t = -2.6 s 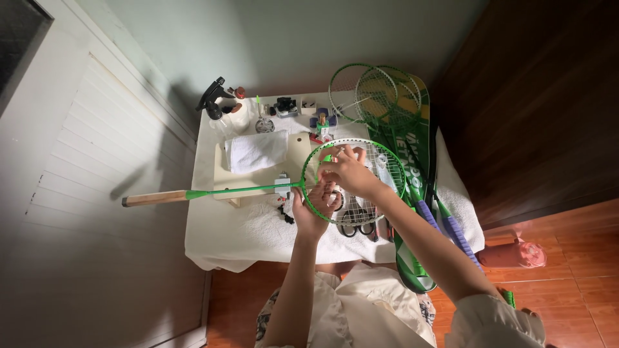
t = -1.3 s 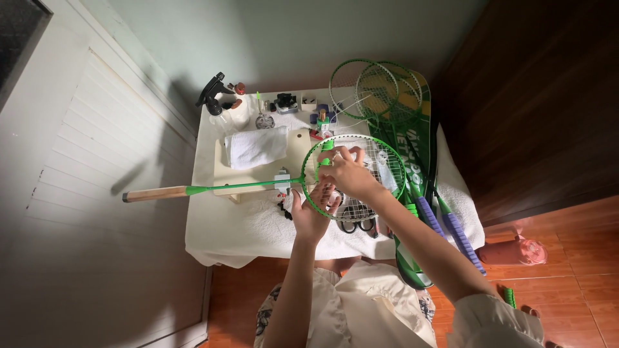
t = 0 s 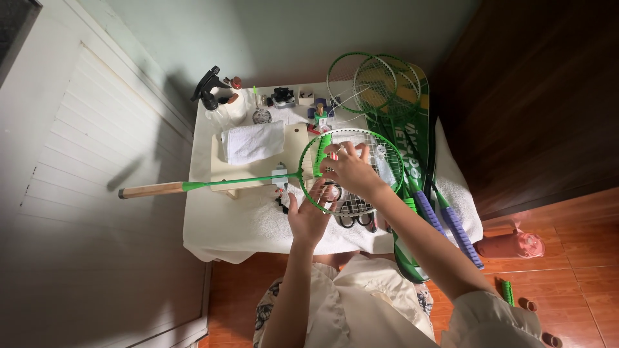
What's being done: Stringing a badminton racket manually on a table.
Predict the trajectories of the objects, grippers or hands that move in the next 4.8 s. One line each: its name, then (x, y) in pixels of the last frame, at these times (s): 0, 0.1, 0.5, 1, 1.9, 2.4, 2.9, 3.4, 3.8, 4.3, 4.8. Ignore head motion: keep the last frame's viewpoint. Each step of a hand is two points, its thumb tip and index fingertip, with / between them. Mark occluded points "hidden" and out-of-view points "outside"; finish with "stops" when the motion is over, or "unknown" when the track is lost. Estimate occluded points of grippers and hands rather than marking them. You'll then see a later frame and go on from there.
thin white racket string: (325, 181) (321, 183) (323, 183) (325, 183) (326, 188) (328, 188) (325, 192) (326, 196) (329, 196) (332, 196) (332, 204)
left hand: (288, 192)/(321, 181) (290, 191)/(323, 181) (290, 191)/(322, 182) (290, 194)/(320, 182) (299, 196)/(324, 186) (300, 199)/(325, 187) (301, 200)/(327, 191) (302, 200)/(328, 191) (304, 205)/(328, 195) (306, 208)/(329, 200) (310, 208)/(332, 207)
right hand: (324, 177)/(325, 170) (322, 182)/(321, 175) (324, 186)/(323, 184) (328, 182)/(330, 176) (328, 189)/(324, 186) (329, 188)/(333, 178) (329, 189)/(330, 183) (333, 194)/(328, 187) (332, 194)/(335, 185) (336, 193)/(337, 188) (347, 204)/(334, 202)

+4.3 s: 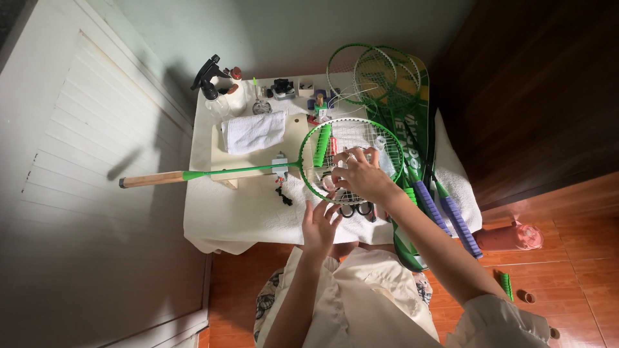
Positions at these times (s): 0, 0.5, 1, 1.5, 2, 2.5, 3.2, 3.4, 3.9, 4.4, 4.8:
thin white racket string: (334, 189) (334, 197) (349, 236) (346, 214) (339, 194) (338, 194) (337, 195) (340, 201) (351, 229) (379, 236) (434, 262)
left hand: (307, 201)/(331, 193) (311, 202)/(333, 200) (339, 228)/(353, 234) (343, 226)/(345, 237) (333, 209)/(338, 201) (332, 207)/(339, 206) (331, 206)/(341, 203) (336, 208)/(342, 210) (347, 231)/(350, 234) (305, 141)/(299, 141) (309, 142)/(305, 152)
right hand: (337, 186)/(339, 181) (349, 197)/(336, 195) (363, 247)/(353, 244) (352, 210)/(348, 207) (352, 184)/(345, 183) (348, 185)/(342, 183) (350, 186)/(339, 186) (349, 193)/(342, 194) (363, 231)/(356, 228) (391, 264)/(392, 266) (537, 301)/(532, 307)

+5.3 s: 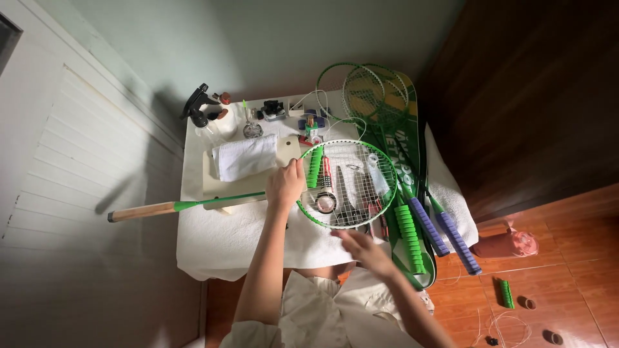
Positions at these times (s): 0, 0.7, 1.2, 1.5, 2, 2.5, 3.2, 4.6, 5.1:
thin white racket string: (335, 232) (379, 264) (397, 249) (335, 230) (391, 258) (440, 282) (357, 257) (366, 251) (370, 244)
left hand: (300, 161)/(297, 171) (304, 159)/(301, 169) (304, 160)/(301, 170) (304, 159)/(302, 169) (306, 158)/(304, 169) (305, 158)/(303, 168) (303, 157)/(301, 167) (352, 257)/(357, 250) (361, 245)/(363, 246)
right hand: (347, 236)/(340, 237) (405, 293)/(398, 287) (424, 263)/(424, 250) (343, 235)/(340, 235) (425, 285)/(418, 275) (565, 308)/(545, 298) (351, 235)/(345, 248) (384, 153)/(380, 147) (372, 141)/(370, 145)

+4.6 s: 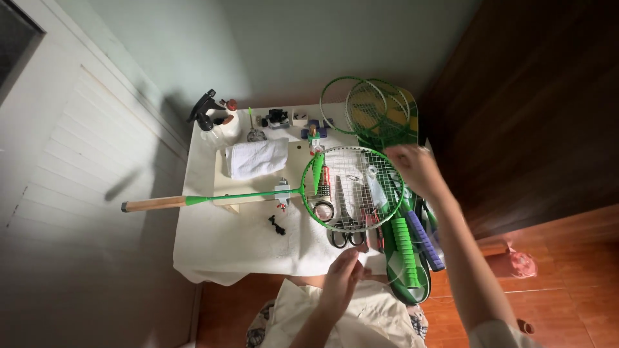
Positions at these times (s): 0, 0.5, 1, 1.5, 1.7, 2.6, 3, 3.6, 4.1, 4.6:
thin white racket string: (370, 253) (375, 246) (345, 251) (328, 231) (327, 228) (329, 228) (329, 227) (329, 228) (336, 232) (362, 264)
left hand: (356, 258)/(361, 252) (366, 246)/(367, 247) (334, 240)/(342, 253) (317, 220)/(322, 233) (316, 219)/(323, 231) (314, 220)/(322, 231) (314, 219)/(322, 231) (315, 220)/(323, 232) (334, 236)/(335, 238) (361, 262)/(358, 267)
right hand: (392, 157)/(388, 151) (379, 145)/(377, 149) (380, 148)/(378, 151) (377, 165)/(369, 164) (363, 200)/(349, 203) (352, 188)/(341, 190) (349, 176)/(339, 177) (351, 162)/(339, 163) (353, 150)/(338, 147) (355, 145)/(360, 146)

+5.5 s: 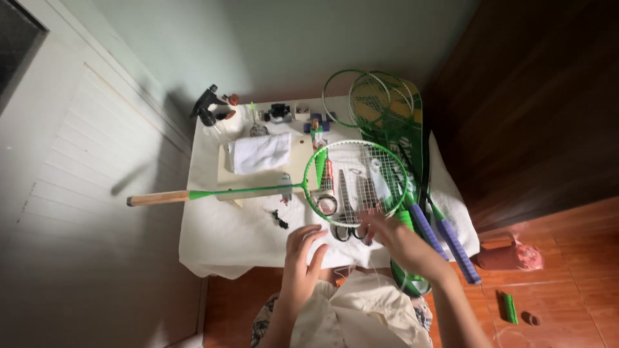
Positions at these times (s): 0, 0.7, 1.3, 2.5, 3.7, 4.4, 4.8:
thin white racket string: (350, 269) (347, 257) (351, 234) (345, 230) stops
left hand: (327, 247)/(326, 239) (341, 254)/(343, 247) (310, 232)/(311, 220) (321, 219)/(335, 218) (314, 213)/(337, 220) (343, 224)/(343, 220) (338, 221)/(341, 220)
right hand: (381, 235)/(359, 215) (350, 266)/(348, 257) (353, 238)/(359, 245) (340, 243)/(350, 245) stops

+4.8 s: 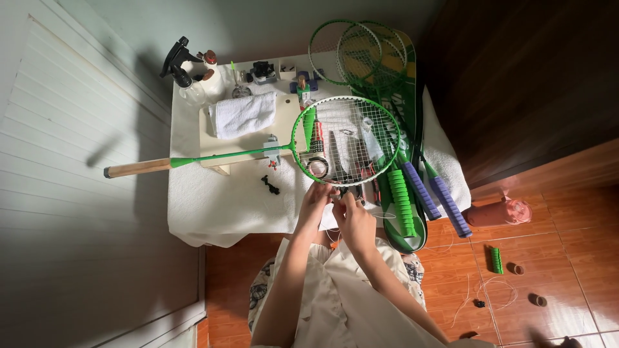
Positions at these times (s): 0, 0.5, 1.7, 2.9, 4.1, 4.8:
thin white racket string: (337, 194) (334, 193) (334, 187) (325, 182) (325, 175) (325, 176)
left hand: (329, 186)/(332, 185) (326, 187)/(332, 183) (312, 183)/(324, 180) (306, 186)/(315, 179) (323, 176)/(324, 173) (322, 180)/(324, 173)
right hand: (335, 205)/(344, 206) (335, 196)/(343, 193) (337, 194)/(341, 180) (325, 168)/(330, 162) (321, 166)/(319, 162) (325, 171)/(320, 165)

